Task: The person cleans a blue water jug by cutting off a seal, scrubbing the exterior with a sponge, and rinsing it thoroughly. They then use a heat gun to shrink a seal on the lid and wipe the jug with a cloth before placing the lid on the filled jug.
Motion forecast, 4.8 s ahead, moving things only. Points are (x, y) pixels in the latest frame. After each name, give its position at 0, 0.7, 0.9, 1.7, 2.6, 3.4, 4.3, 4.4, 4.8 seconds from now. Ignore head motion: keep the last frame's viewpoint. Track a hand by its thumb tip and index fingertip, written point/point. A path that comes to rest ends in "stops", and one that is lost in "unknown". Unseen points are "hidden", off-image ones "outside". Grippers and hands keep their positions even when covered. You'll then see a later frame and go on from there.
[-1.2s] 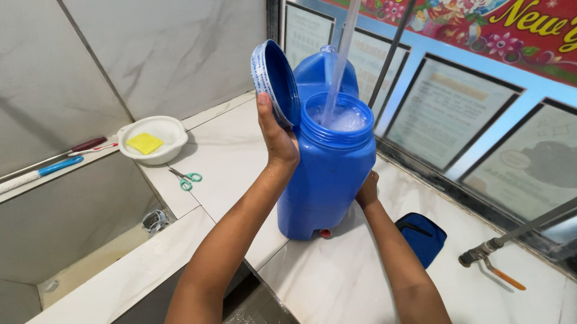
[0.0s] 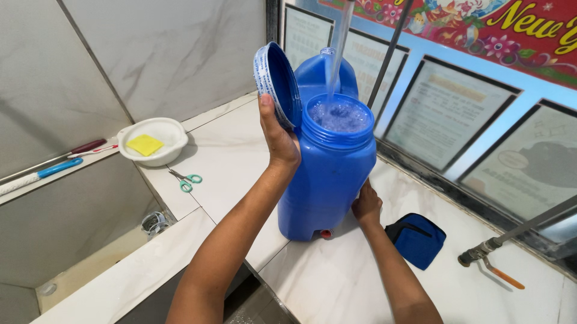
round blue jug lid with white seal: (279, 86) (278, 86) (278, 86) (278, 85) (342, 111) (336, 116) (340, 123) (339, 129) (341, 135)
left hand: (268, 98)/(273, 80) (266, 99)/(273, 79) (266, 98)/(274, 79) (266, 97)/(273, 78) (359, 134)/(348, 100) (307, 96)/(288, 81) (304, 95)/(319, 90) (308, 91)/(321, 76) (358, 100)/(347, 91)
right hand: (361, 199)/(366, 172) (353, 188)/(358, 174) (353, 188)/(357, 175) (358, 195)/(364, 174) (366, 101)/(348, 87) (381, 86)/(365, 90) (388, 154)/(380, 137) (376, 200)/(370, 187) (352, 237)/(341, 236)

